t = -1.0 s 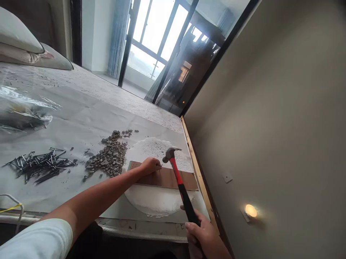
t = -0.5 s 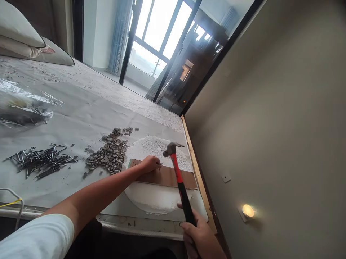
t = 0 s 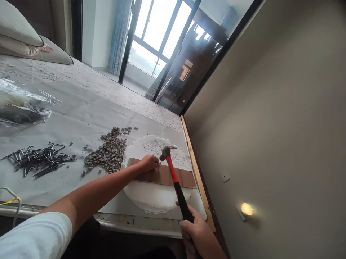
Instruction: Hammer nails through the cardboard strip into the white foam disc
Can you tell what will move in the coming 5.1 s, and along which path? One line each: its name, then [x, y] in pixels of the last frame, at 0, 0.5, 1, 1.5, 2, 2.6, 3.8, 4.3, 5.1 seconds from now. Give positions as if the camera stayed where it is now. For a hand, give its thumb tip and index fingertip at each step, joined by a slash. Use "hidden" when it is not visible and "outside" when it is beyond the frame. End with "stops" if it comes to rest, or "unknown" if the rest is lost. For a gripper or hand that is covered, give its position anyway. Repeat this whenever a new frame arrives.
claw hammer with red and black handle: [176, 183] [180, 182] [172, 187] [184, 205] [188, 217] [190, 214] [191, 207] [190, 207] [192, 188]
small dark metal nail: hidden hidden hidden hidden [102, 190] [119, 163] hidden hidden [163, 166]
left hand: [159, 165]/[158, 166] [157, 165]/[158, 164] [156, 158]/[156, 159] [141, 144]/[143, 145] [104, 187]/[96, 190] [124, 163]/[120, 163] [165, 158]/[159, 161] [165, 160]/[157, 164] [166, 165]/[158, 167]
right hand: [179, 221]/[175, 206] [181, 222]/[176, 205] [178, 226]/[172, 207] [187, 252]/[176, 237] [185, 257]/outside [186, 250]/outside [194, 250]/[182, 234] [191, 250]/[181, 238] [196, 230]/[188, 213]

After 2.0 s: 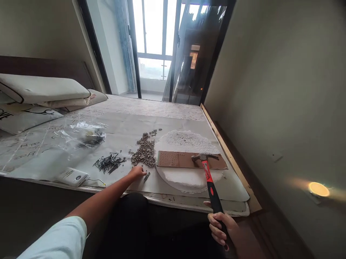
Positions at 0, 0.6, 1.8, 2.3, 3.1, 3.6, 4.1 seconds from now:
claw hammer with red and black handle: [210, 185] [213, 183] [215, 179] [214, 178] [210, 162] [207, 157] [198, 161]
small dark metal nail: [145, 176] [149, 153] hidden hidden [186, 151] stops
left hand: [146, 174]/[142, 176] [152, 153]/[150, 154] [186, 145]/[182, 149] [187, 147]/[181, 151] [188, 150]/[183, 153] stops
right hand: [211, 212]/[208, 218] [213, 209]/[215, 219] [220, 209]/[209, 199] [218, 209]/[209, 202] [217, 192]/[211, 182] [210, 187]/[206, 178] [204, 190]/[200, 181]

